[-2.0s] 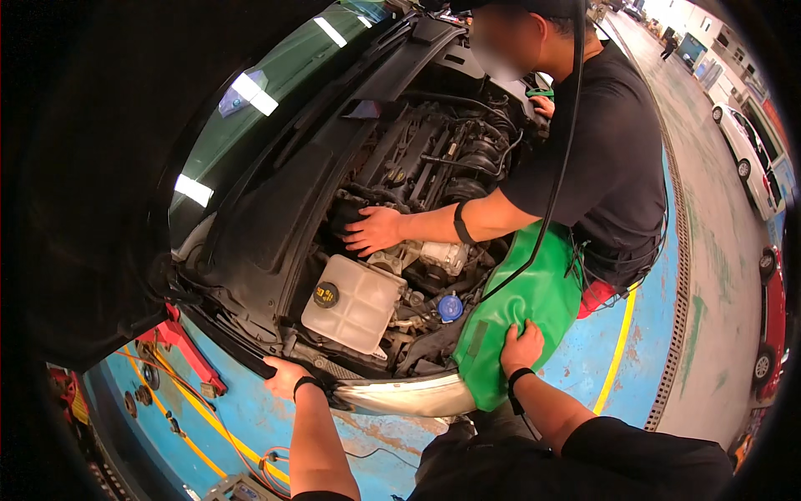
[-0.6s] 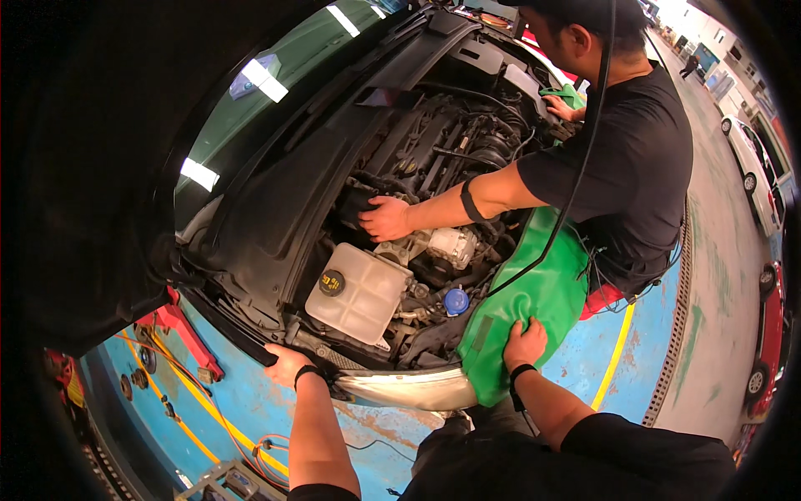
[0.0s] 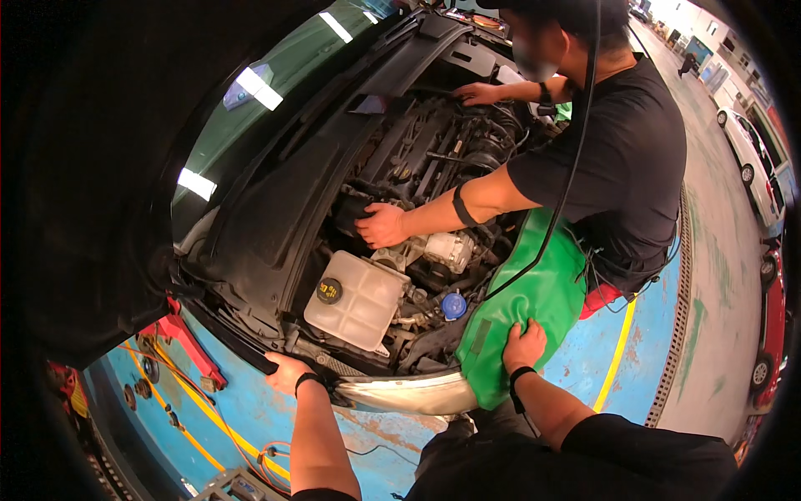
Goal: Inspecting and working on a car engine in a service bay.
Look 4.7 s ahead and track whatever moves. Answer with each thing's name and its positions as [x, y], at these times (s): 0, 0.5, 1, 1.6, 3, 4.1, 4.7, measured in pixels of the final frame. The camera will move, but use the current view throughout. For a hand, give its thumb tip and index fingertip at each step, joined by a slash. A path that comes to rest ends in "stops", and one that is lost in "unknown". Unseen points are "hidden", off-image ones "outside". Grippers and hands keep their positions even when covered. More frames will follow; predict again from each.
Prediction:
right hand: [518, 325]/[532, 320] [518, 325]/[532, 320] [518, 325]/[532, 320] [519, 325]/[532, 320] [518, 325]/[533, 320] [519, 326]/[533, 320] [535, 324]/[544, 319]

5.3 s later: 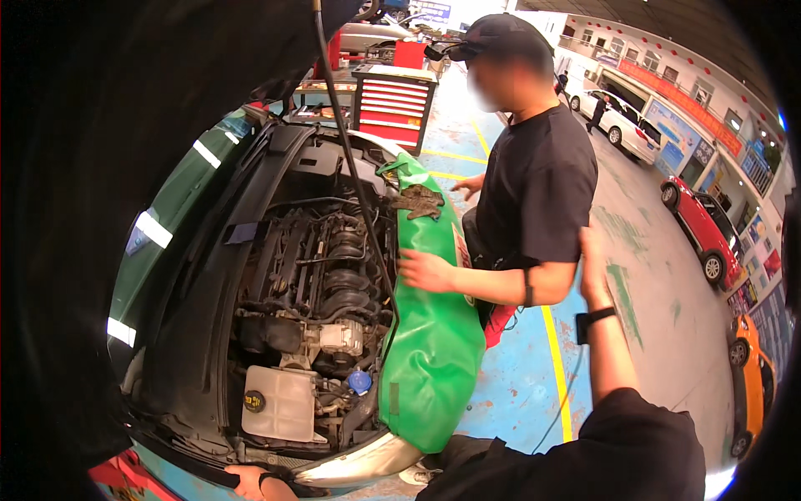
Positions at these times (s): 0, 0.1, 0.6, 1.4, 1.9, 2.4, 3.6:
right hand: [595, 232]/[604, 221] [589, 229]/[593, 217] [499, 352]/[497, 355] [431, 379]/[457, 381] [438, 380]/[462, 381] [437, 378]/[461, 379] [430, 384]/[455, 381]

